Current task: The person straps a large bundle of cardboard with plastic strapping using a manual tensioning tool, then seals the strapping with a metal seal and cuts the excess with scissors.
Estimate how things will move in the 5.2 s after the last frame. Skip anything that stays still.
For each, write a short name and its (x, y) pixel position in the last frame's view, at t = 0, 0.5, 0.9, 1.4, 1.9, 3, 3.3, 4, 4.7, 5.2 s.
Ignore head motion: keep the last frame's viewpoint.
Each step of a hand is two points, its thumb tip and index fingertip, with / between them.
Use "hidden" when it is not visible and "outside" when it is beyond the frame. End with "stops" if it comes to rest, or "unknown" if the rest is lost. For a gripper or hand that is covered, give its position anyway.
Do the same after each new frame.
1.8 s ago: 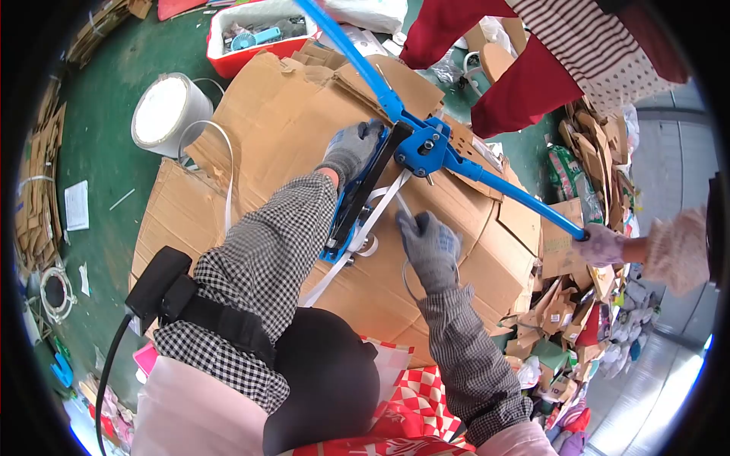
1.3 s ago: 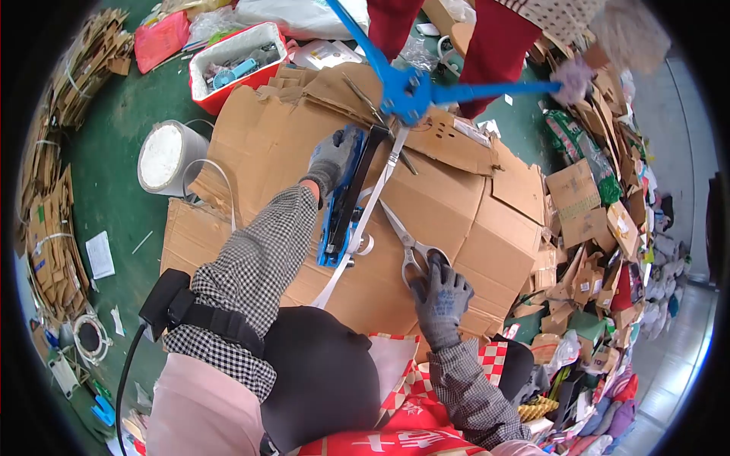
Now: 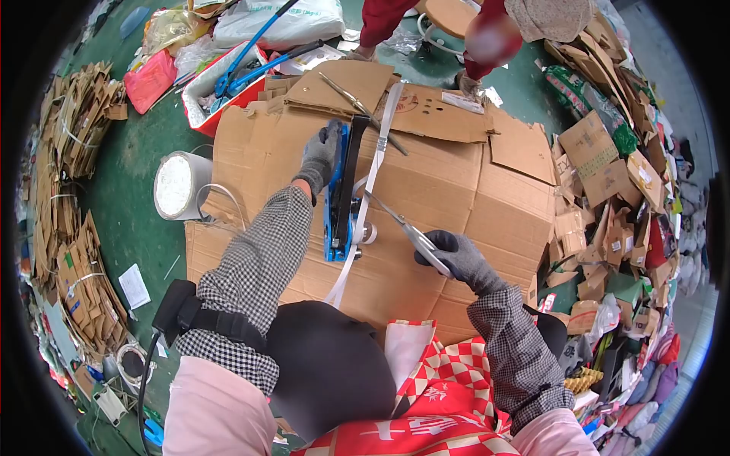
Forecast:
metal scissors: (412, 234) (414, 239) (417, 242) (396, 250) (455, 276) (530, 283) (550, 285) outside (265, 417) (243, 385)
left hand: (331, 123)/(337, 137) (348, 129)/(344, 136) (339, 132)/(340, 139) (322, 132)/(307, 139) outside outside outside outside (241, 438)/(245, 437) (277, 423)/(275, 415)
right hand: (420, 253)/(420, 247) (429, 256)/(434, 246) (440, 255)/(449, 229) (444, 254)/(443, 230) (507, 283)/(503, 265) (621, 276)/(618, 278) (575, 349)/(571, 334) outside outside (367, 449)/(374, 438)

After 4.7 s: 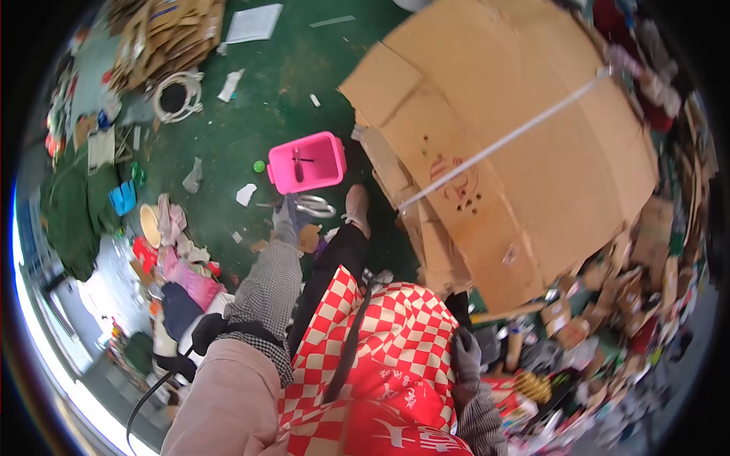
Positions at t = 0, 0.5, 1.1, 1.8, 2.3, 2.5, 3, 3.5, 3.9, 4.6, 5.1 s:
metal scissors: (301, 206) (299, 164) stops
large bundle of flattened cardboard: (502, 148) (502, 148) (502, 148) (502, 148) (517, 135) (501, 138) (504, 142) (501, 134) (504, 123) (506, 134) (503, 116)
left hand: (289, 194)/(292, 197) (364, 193)/(360, 188) (413, 183)/(412, 180) (448, 173)/(452, 156) (426, 193)/(410, 174) (421, 200)/(414, 190) (418, 186)/(410, 184) (429, 188)/(407, 178) (419, 158)/(393, 145) (443, 267)/(455, 249) (424, 240)/(438, 223)
right hand: (459, 337)/(462, 330) (398, 297)/(408, 290) (369, 309)/(378, 294) (405, 287)/(413, 273) (523, 289)/(533, 285) (518, 288)/(527, 283) (499, 292)/(510, 289) (478, 290)/(484, 281) (406, 258)/(438, 261) (514, 296)/(521, 284) (558, 239)/(559, 236)

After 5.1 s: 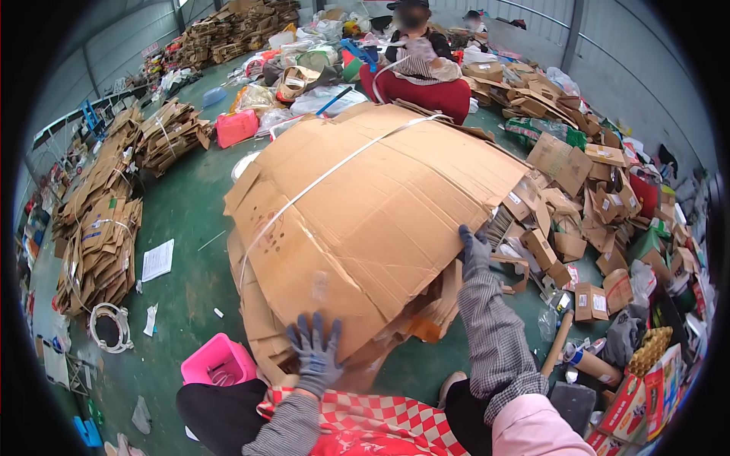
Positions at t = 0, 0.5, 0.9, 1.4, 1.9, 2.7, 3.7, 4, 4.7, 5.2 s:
large bundle of flattened cardboard: (359, 228) (374, 233) (398, 247) (413, 244) (377, 224) stops
left hand: (347, 359)/(333, 321) (219, 308)/(216, 269) (303, 278)/(295, 238) (322, 280)/(312, 249) (324, 278)/(311, 248) (310, 296)/(302, 263) (295, 285)/(294, 259) (300, 288)/(297, 259) (319, 296)/(304, 266) (345, 251)/(330, 227)
right hand: (460, 227)/(464, 228) (365, 278)/(361, 287) (335, 305)/(333, 310) (490, 293)/(508, 272) unknown

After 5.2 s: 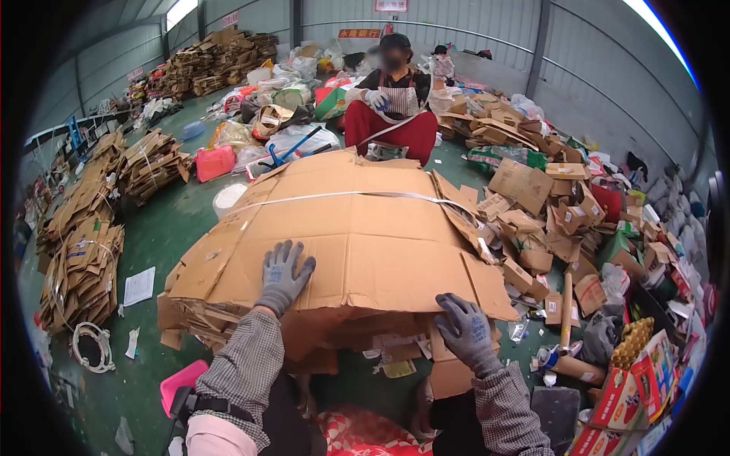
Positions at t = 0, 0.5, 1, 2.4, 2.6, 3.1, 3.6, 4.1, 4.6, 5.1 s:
large bundle of flattened cardboard: (336, 251) (336, 251) (336, 251) (336, 251) (336, 251) (336, 251) (336, 251) (409, 281) (424, 287) (419, 283)
length of white plastic strapping: (382, 129) (382, 129) (382, 129) (402, 256) (434, 287) (462, 317) (552, 331) (496, 342) (488, 348) (489, 348)
left hand: (312, 268)/(299, 248) (314, 272)/(300, 248) (313, 271)/(299, 249) (311, 276)/(301, 251) (309, 266)/(299, 249) (468, 298)/(483, 304) (425, 359)/(422, 363) (402, 355)/(407, 355) (413, 353)/(414, 353) (410, 352)/(411, 351)
right hand: (442, 321)/(446, 301) (435, 320)/(440, 299) (437, 325)/(440, 305) (397, 274)/(402, 252) (439, 311)/(432, 287) (484, 382)/(476, 357) (555, 338)/(555, 338) (498, 350)/(495, 353) (491, 350)/(488, 354) (488, 345)/(486, 350)

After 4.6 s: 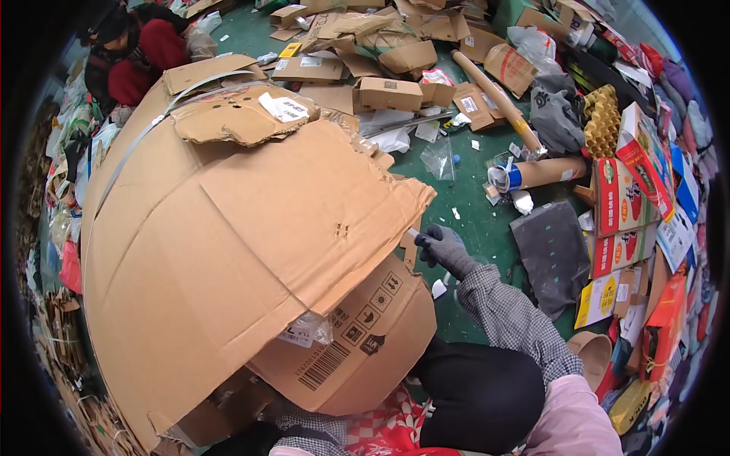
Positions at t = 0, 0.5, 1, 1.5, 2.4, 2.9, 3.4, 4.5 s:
large bundle of flattened cardboard: (251, 239) (249, 240) (248, 254) (226, 255) (155, 310) stops
length of white plastic strapping: (413, 234) (410, 234) hidden hidden outside outside hidden (97, 304)
left hand: (314, 329)/(318, 318) (309, 332)/(313, 321) (307, 336)/(312, 325) (303, 348)/(309, 335) outside/(270, 441) outside outside (95, 294)/(105, 286)
right hand: (420, 239)/(420, 244) (410, 233)/(413, 237) (403, 215)/(410, 213) (322, 292)/(332, 284) outside/(311, 450) outside unknown

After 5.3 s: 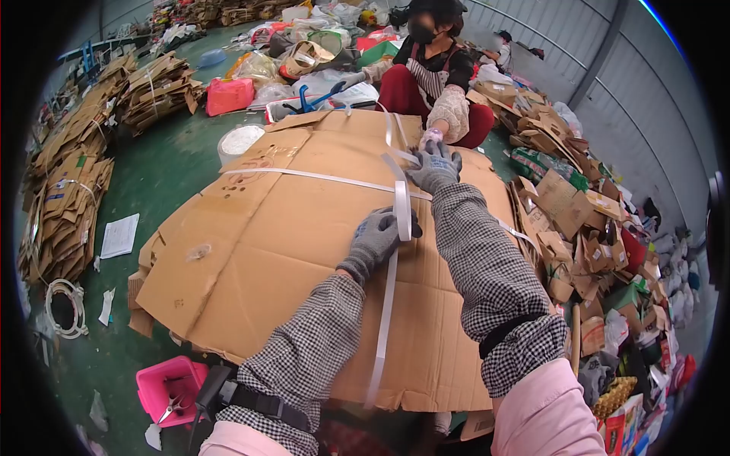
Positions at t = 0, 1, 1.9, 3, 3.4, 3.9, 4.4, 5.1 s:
length of white plastic strapping: (401, 217) (375, 372) (417, 317) (403, 364) outside outside (434, 382) (415, 301)
left hand: (406, 221)/(409, 222) (384, 361)/(385, 365) (409, 182)/(421, 208) (417, 426)/(415, 414) (399, 443)/(410, 435) outside/(440, 443) (433, 298)/(434, 304) (416, 218)/(410, 240)
right hand: (408, 169)/(423, 143) (396, 436)/(401, 444) outside (393, 399)/(393, 392) outside outside outside outside

